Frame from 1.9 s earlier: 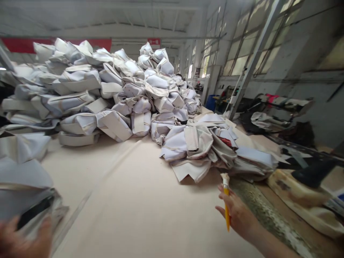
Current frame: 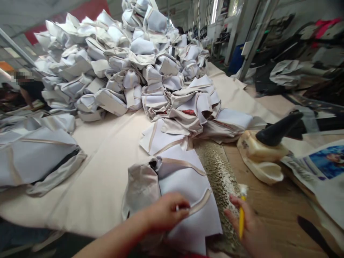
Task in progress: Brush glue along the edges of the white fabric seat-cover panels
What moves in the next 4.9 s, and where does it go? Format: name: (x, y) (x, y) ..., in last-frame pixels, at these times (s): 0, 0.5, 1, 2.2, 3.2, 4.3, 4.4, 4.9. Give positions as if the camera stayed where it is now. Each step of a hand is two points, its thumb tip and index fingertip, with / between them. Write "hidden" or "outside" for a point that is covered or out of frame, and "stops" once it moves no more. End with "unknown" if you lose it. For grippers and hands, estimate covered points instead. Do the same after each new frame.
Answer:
yellow-handled glue brush: (242, 214) (218, 205) (233, 222) (255, 174) (224, 154) (250, 171) (249, 167) (232, 174)
white and grey seat-cover panel: (172, 201) (170, 200) (176, 197) (181, 183) (180, 185) (183, 185) (183, 175) (180, 171)
white and grey seat-cover panel: (164, 142) (164, 142) (162, 128) stops
right hand: (226, 211)/(230, 200) (209, 201)/(211, 193) (225, 217)/(223, 209) (244, 167)/(236, 168) (218, 154)/(219, 159) (237, 164)/(236, 168) (235, 163)/(235, 168) (224, 170)/(226, 178)

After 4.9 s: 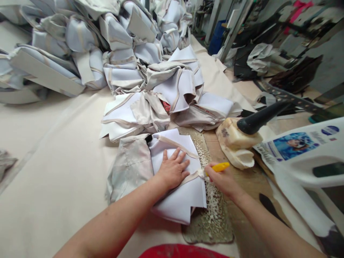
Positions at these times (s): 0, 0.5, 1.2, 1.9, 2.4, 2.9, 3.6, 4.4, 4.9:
yellow-handled glue brush: (214, 169) (215, 177) (232, 203) (254, 221) (297, 215) (306, 213) (204, 139) (212, 160) (209, 154)
white and grey seat-cover panel: (159, 174) (159, 174) (159, 174) (158, 179) (157, 184) (167, 205) (163, 196) stops
left hand: (190, 173)/(190, 162) (189, 174)/(189, 163) (189, 175)/(190, 163) (179, 233)/(176, 200) (137, 218)/(152, 202) (178, 142)/(175, 135) (196, 176)/(193, 162) stops
right hand: (206, 166)/(208, 173) (206, 173)/(208, 181) (213, 198)/(215, 209) (230, 210)/(228, 214) (278, 199)/(269, 195) (292, 193)/(275, 193) (198, 138)/(197, 143) (204, 157)/(207, 164) (203, 154)/(204, 161)

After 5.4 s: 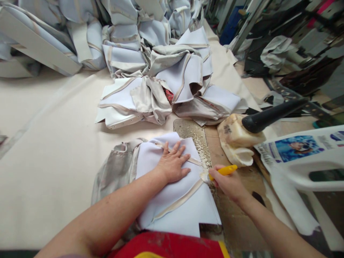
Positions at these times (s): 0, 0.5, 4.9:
yellow-handled glue brush: (215, 166) (223, 186) hidden
left hand: (191, 170)/(190, 156) (192, 171)/(191, 156) outside

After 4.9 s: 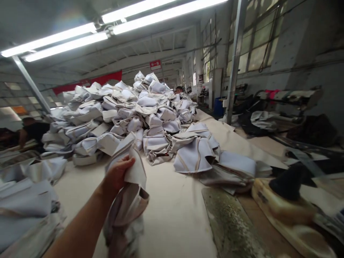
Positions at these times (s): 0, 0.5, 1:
white and grey seat-cover panel: (126, 192) outside outside
left hand: (136, 157)/(137, 155) outside (200, 226)/(197, 215)

